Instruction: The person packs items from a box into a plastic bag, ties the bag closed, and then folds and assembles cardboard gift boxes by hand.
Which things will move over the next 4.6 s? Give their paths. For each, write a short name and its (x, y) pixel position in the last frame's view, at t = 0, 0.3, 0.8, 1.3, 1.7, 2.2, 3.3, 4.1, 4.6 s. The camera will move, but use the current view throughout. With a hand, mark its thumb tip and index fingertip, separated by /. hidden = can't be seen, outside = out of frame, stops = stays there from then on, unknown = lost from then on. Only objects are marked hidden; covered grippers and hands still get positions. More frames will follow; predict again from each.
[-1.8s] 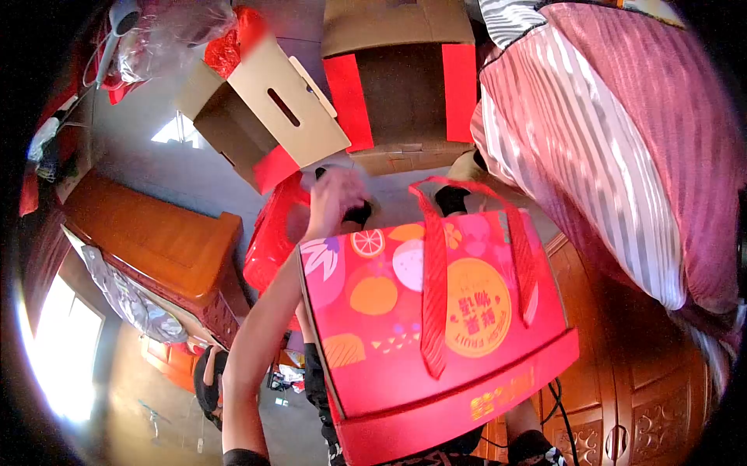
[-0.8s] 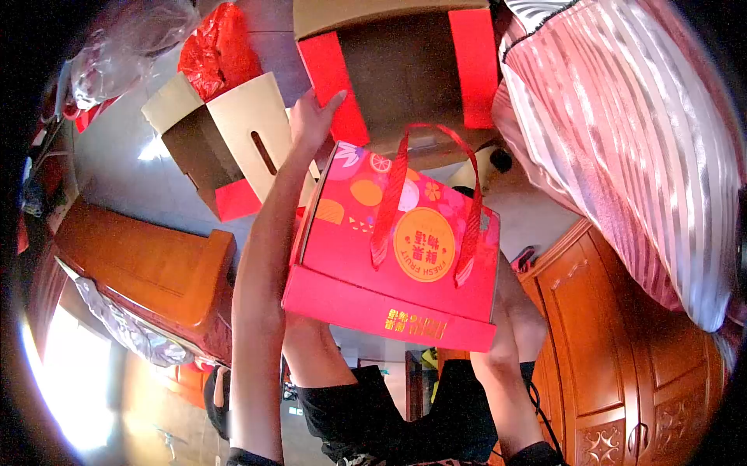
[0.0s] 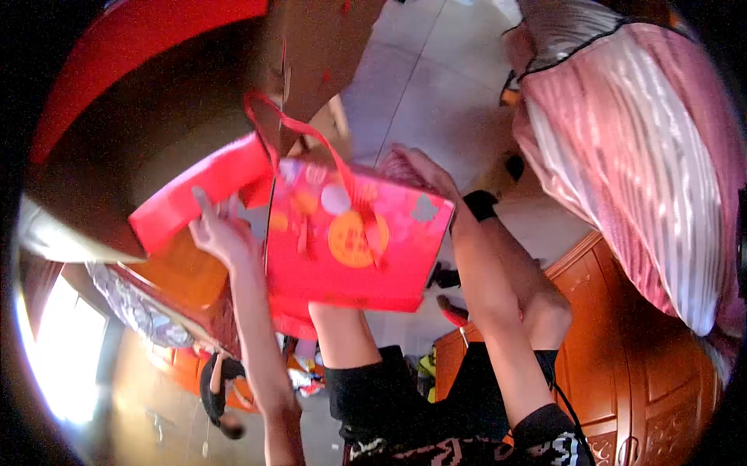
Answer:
red fruit gift box with ribbon handles: (350, 239) (379, 198) (414, 150) (408, 150) (406, 140) (415, 137) (395, 145) (395, 134) (395, 134)
large red cardboard box with two red flaps: (175, 105) (195, 102) (123, 104) (306, 38) (233, 19) (132, 69) (114, 226) (142, 236) (150, 286)
left hand: (203, 191)/(204, 188) (188, 170)/(200, 158) (175, 188)/(193, 165) (309, 19)/(295, 17) (246, 18)/(219, 9) (154, 75)/(142, 81) (127, 299)/(128, 287) (161, 307)/(162, 295) (169, 357)/(171, 348)
right hand: (400, 142)/(389, 162) (445, 154)/(427, 162) (432, 208)/(458, 167) (426, 152)/(457, 116) (425, 189)/(447, 153) (443, 122)/(459, 89) (396, 185)/(415, 134) (402, 137)/(392, 96) (379, 200)/(360, 162)

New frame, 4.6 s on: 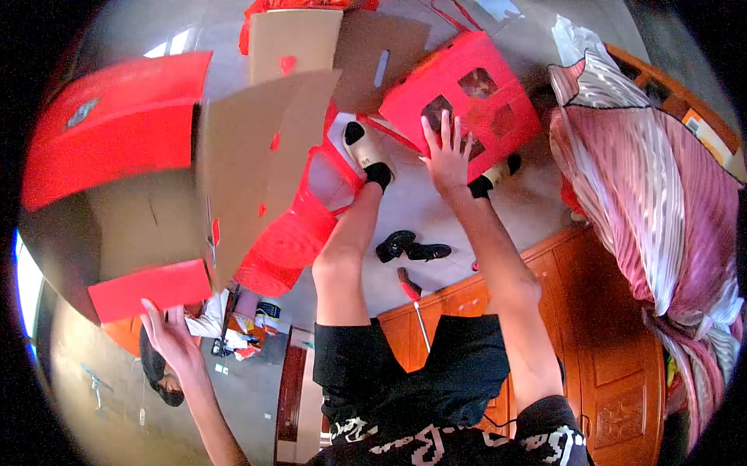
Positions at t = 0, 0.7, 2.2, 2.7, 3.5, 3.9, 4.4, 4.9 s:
red fruit gift box with ribbon handles: (463, 105) (438, 117) (455, 117) (455, 117) (455, 117) (455, 117) (461, 133) (468, 142)
large red cardboard box with two red flaps: (152, 192) (176, 263) (189, 300) (202, 283) (270, 248) stops
left hand: (145, 305)/(146, 292) (188, 336)/(186, 328) (207, 360)/(208, 349) (207, 345)/(204, 334) (255, 348)/(243, 333) (398, 186)/(394, 175) (412, 142)/(406, 141) (427, 148)/(403, 138)
right hand: (420, 157)/(424, 118) (401, 153)/(415, 131) (331, 282)/(331, 270) (408, 279)/(405, 272) (494, 262)/(489, 257) (485, 200)/(481, 194) (451, 168)/(455, 161) (450, 176)/(455, 163)

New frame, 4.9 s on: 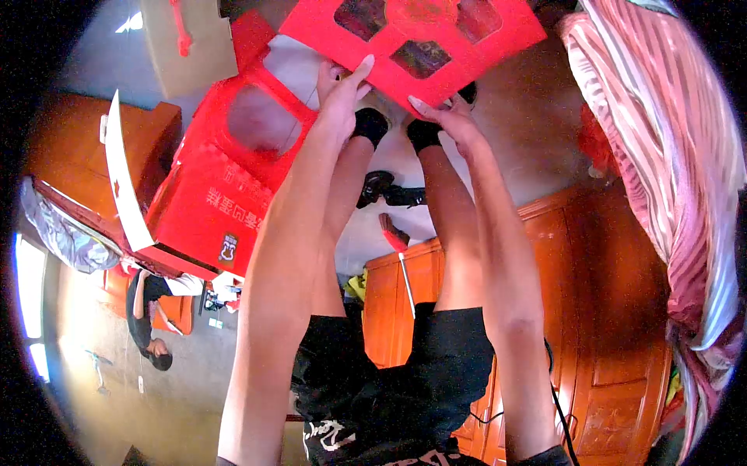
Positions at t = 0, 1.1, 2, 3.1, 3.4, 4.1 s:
red fruit gift box with ribbon handles: (414, 33) outside hidden hidden hidden hidden
brown cardboard box with red plastic handle: (193, 41) (193, 41) (226, 25) hidden outside (267, 362)
left hand: (373, 62)/(346, 54) (376, 34)/(361, 31) (245, 24)/(186, 24) (164, 400)/(106, 414) (218, 430)/(192, 456) (236, 338)/(234, 316)
right hand: (413, 100)/(428, 85) (441, 76)/(451, 73) (405, 111)/(400, 112) outside/(416, 437) (354, 459)/outside (360, 422)/(368, 405)

